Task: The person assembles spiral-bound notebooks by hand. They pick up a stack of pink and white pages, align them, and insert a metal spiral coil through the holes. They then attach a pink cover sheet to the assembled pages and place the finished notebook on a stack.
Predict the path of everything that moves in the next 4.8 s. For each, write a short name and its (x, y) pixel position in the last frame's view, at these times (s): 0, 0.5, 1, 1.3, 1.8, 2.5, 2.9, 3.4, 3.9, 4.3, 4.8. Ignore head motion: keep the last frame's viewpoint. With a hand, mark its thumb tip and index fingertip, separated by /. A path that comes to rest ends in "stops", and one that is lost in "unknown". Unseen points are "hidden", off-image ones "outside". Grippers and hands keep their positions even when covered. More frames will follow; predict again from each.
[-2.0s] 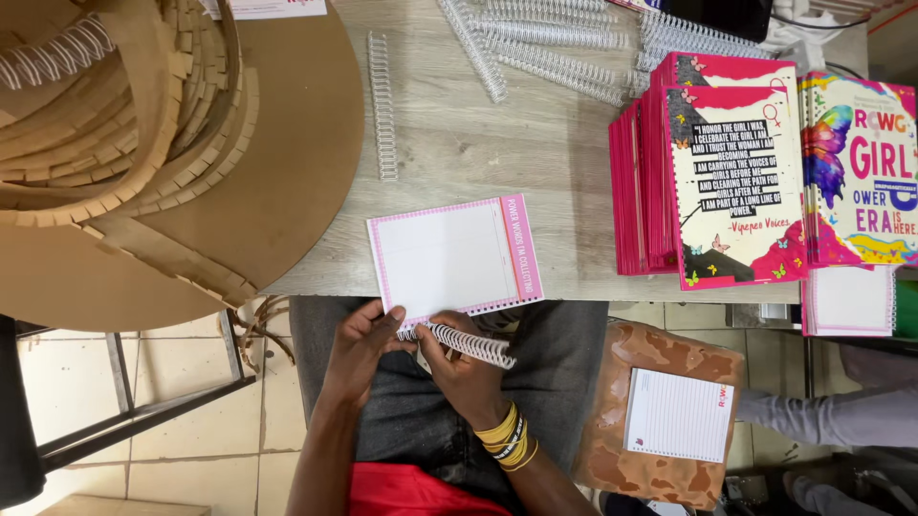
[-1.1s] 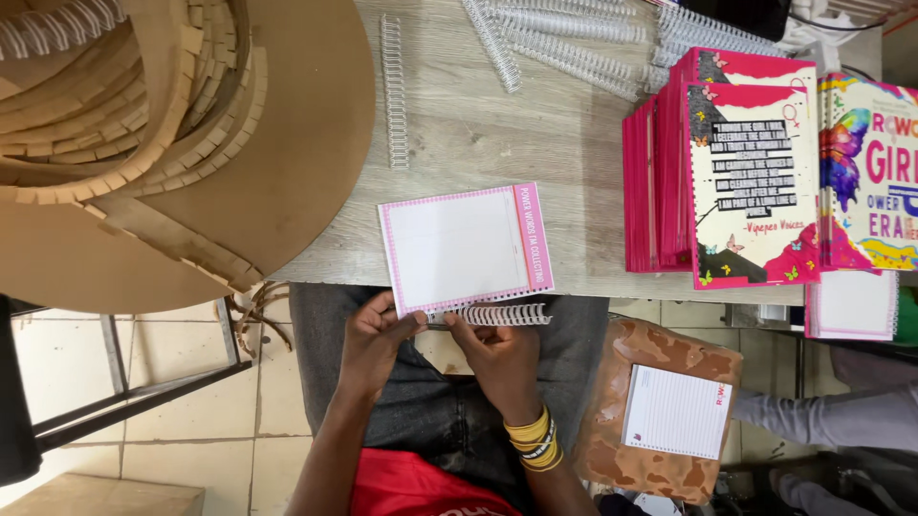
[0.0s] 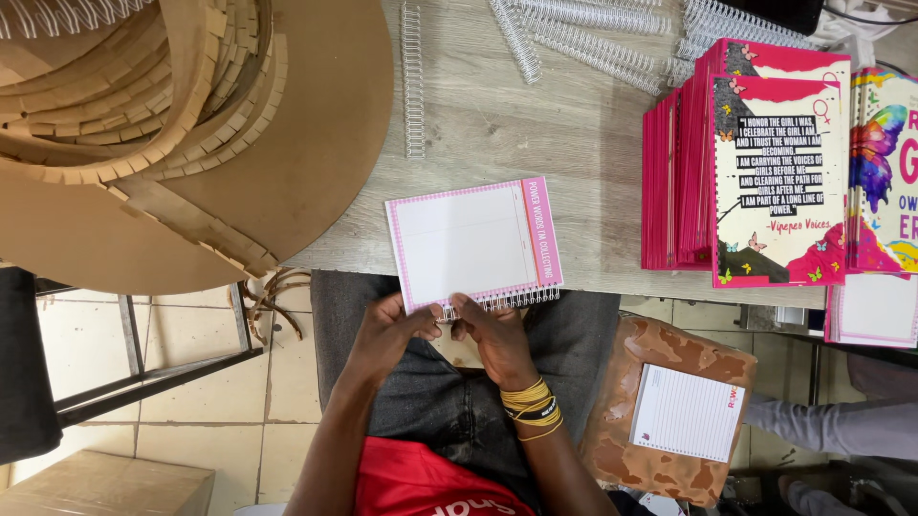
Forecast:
pink and white page stack: (473, 242) (467, 242) (470, 242) (470, 243) (470, 243) (469, 241) (467, 243) (505, 255) (477, 309) (492, 280) (505, 208)
white spiral coil: (496, 302) (479, 303) (475, 305) (475, 306) (475, 306) (473, 302) (471, 307) (576, 295) (552, 328) (560, 308) (477, 274)
left hand: (440, 320)/(437, 320) (429, 304)/(427, 316) (427, 301)/(425, 313) (428, 301)/(426, 316) (423, 308)/(426, 308) (436, 305)/(431, 304) (433, 291)/(431, 314) (463, 347)/(408, 262) (435, 337)/(445, 329) (429, 322)/(427, 272) (417, 311)/(403, 275)
right hand: (458, 306)/(464, 336) (488, 303)/(489, 323) (547, 294)/(537, 322) (551, 285)/(535, 324) (547, 285)/(533, 316) (528, 291)/(520, 312) (532, 301)/(507, 353) (556, 301)/(544, 317) (554, 312)/(532, 306) (577, 294)/(556, 295) (475, 284)/(478, 255)

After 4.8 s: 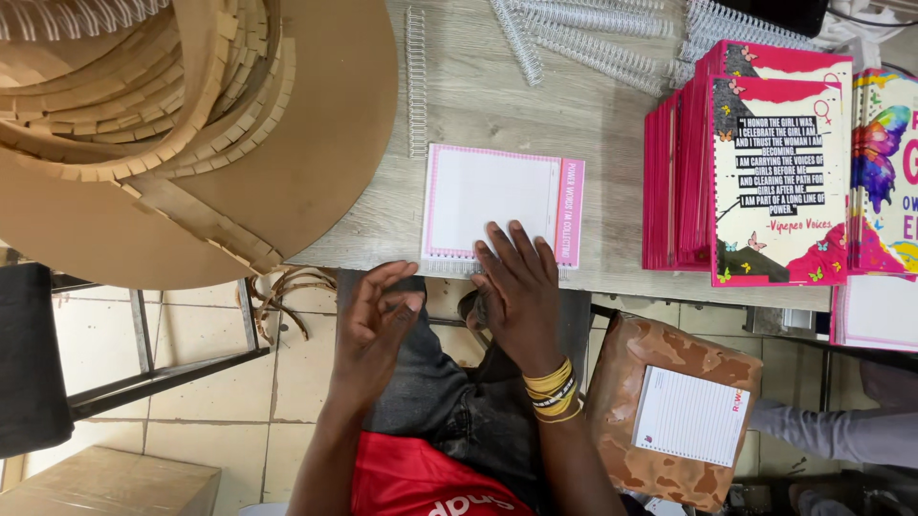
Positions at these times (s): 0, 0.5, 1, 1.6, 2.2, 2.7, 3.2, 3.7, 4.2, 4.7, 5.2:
pink and white page stack: (502, 205) (506, 167) stops
white spiral coil: (473, 269) (563, 269) stops
pink cover with quote: (777, 182) (777, 182) (525, 272) (479, 275) (456, 315) (453, 276) (448, 298) (498, 279) (611, 235) (569, 220) (684, 331)
colorful butterfly cover: (888, 172) (888, 172) (888, 172) outside (767, 256) (542, 275) (568, 282) (593, 250) (628, 208) (569, 191) (699, 304)
left hand: (416, 308)/(403, 272) (477, 323)/(480, 310) (495, 325)/(498, 302) (446, 301)/(447, 271) (406, 324)/(407, 310) (404, 320)/(407, 297) (393, 313)/(406, 311) (441, 278)/(449, 271) (517, 221)/(515, 198) (504, 233)/(474, 191) (469, 330)/(448, 328)
right hand: (474, 282)/(477, 253) (729, 307)/(664, 278) (492, 394)/(485, 413) (867, 294)/(885, 246) (823, 418)/(811, 399) (503, 397)/(492, 403) (564, 340)/(554, 310) (553, 353)/(550, 337) (612, 236)/(626, 217) (552, 259)/(563, 232) (639, 342)/(646, 308)

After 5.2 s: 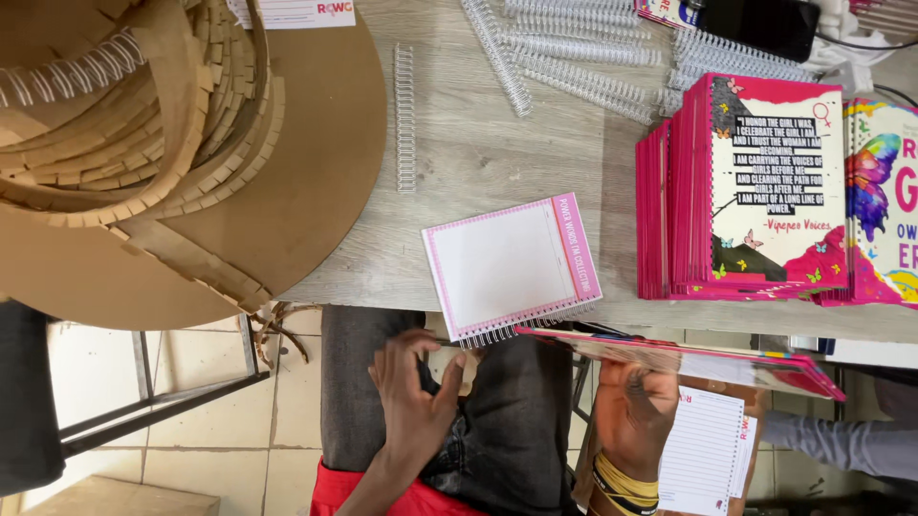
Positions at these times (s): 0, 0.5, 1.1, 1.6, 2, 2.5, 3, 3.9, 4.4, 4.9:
pink and white page stack: (512, 265) (485, 280) (421, 264) (421, 265) (420, 266) (420, 264) (421, 267) (425, 290) (462, 297) (482, 308)
white spiral coil: (519, 325) (535, 339) (485, 298) (470, 289) (469, 289) (480, 286) (494, 292) (574, 319) (575, 312) (562, 315)
pink cover with quote: (681, 364) (706, 387) (614, 307) (559, 303) (550, 299) (539, 302) (540, 304) (494, 315) (402, 256) (422, 274)
colorful butterfly cover: (688, 348) (709, 375) hidden hidden hidden hidden hidden (510, 209) hidden hidden
left hand: (461, 366)/(440, 362) (474, 359)/(488, 348) (464, 342)/(471, 346) (467, 342)/(469, 344) (466, 340)/(465, 339) (465, 344)/(463, 343) (471, 350)/(463, 351) (442, 408)/(432, 346) (492, 394)/(501, 411) (452, 357)/(441, 332)
right hand: (634, 378)/(641, 342) (660, 400)/(665, 351) (614, 372)/(617, 345) (574, 350)/(576, 329) (570, 344)/(563, 332) (561, 345)/(557, 351) (564, 339)/(557, 340) (504, 388)/(549, 316) (512, 359)/(501, 334) (534, 369)/(536, 347)

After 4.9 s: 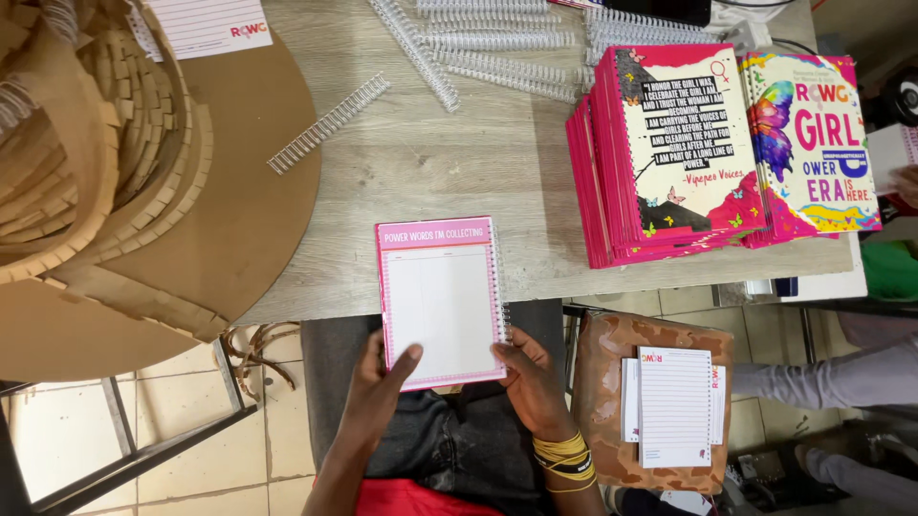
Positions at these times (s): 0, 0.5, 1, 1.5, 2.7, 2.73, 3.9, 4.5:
pink and white page stack: (442, 304) (415, 344) (407, 360) (411, 370) (363, 365) (358, 366) (880, 332) (833, 280)
white spiral coil: (498, 294) (481, 342) (468, 363) (470, 381) (447, 342) (442, 342) outside (877, 281)
pink cover with quote: (380, 280) (410, 268) (409, 271) (411, 298) (329, 299) (315, 300) hidden hidden
left hand: (417, 355)/(407, 333) (397, 391)/(402, 354) (386, 381)/(388, 344) (387, 383)/(386, 352) (330, 378)/(332, 354) (323, 380)/(323, 349) (486, 376)/(462, 312) (478, 373)/(463, 313)
right hand: (504, 355)/(505, 334) (481, 380)/(488, 361) (474, 394)/(477, 377) (479, 376)/(478, 373) (451, 431)/(434, 401) (453, 435)/(434, 397) (889, 395)/(852, 393) (804, 321)/(792, 328)

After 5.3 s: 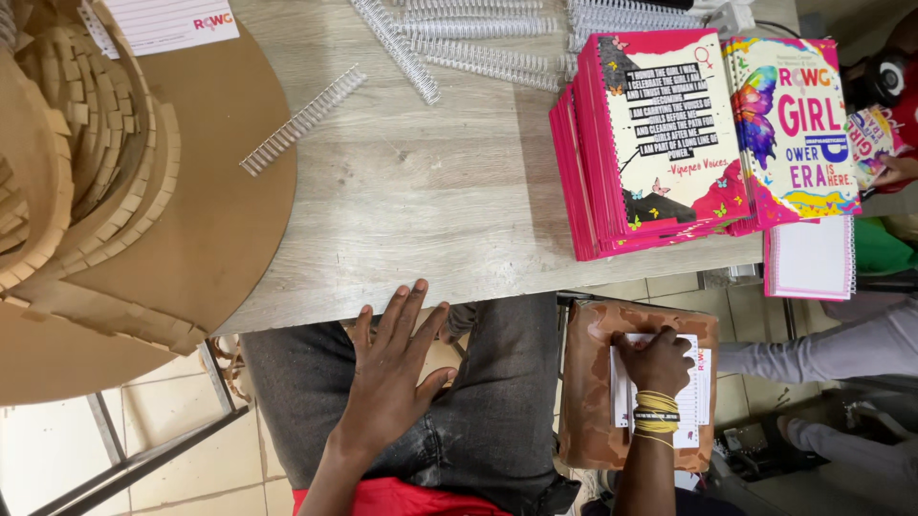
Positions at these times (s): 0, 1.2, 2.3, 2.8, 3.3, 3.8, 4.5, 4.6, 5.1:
pink and white page stack: (663, 390) (579, 381) (451, 278) (445, 255) (415, 289) (430, 273) (432, 266) (437, 265) (417, 276)
left hand: (459, 373)/(447, 314) (436, 386)/(458, 378) (394, 304)/(397, 277) (394, 286)/(384, 277) (427, 354)/(426, 307) (361, 285)/(368, 277) (367, 287)/(372, 280) (365, 288)/(375, 281) (344, 290)/(366, 301)
right hand: (614, 343)/(668, 343) (747, 452)/(705, 426) (484, 306)/(484, 263) (456, 283)/(454, 250) (479, 289)/(466, 264) (507, 279)/(498, 282) (501, 272)/(494, 269) (500, 273)/(493, 275) (497, 262)/(485, 252)

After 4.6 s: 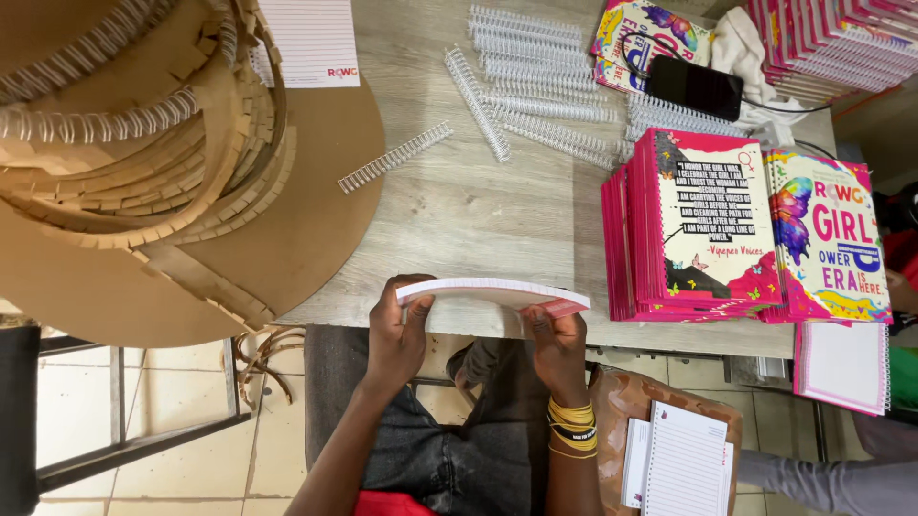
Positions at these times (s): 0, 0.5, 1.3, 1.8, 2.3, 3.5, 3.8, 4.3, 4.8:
pink and white page stack: (492, 292) (482, 292) (452, 312) (452, 307) (470, 301) stops
white spiral coil: (394, 156) (394, 156) (394, 156) (415, 191) (453, 360) (493, 357) (492, 356) (494, 357) (478, 359)
left hand: (423, 301)/(431, 298) (408, 298)/(423, 313) (406, 354)/(421, 346) (415, 350)/(433, 348) (428, 341)/(439, 353) (442, 366)/(447, 353) (439, 364)/(445, 349) (444, 374)/(449, 372) (437, 359)/(434, 363)
right hand: (539, 316)/(533, 317) (544, 300)/(534, 290) (483, 220)/(473, 202) (421, 209)/(419, 201) (471, 385)/(450, 351) (452, 392)/(452, 411) (461, 363)/(457, 378) (462, 361)/(459, 378) (519, 348)/(522, 371)

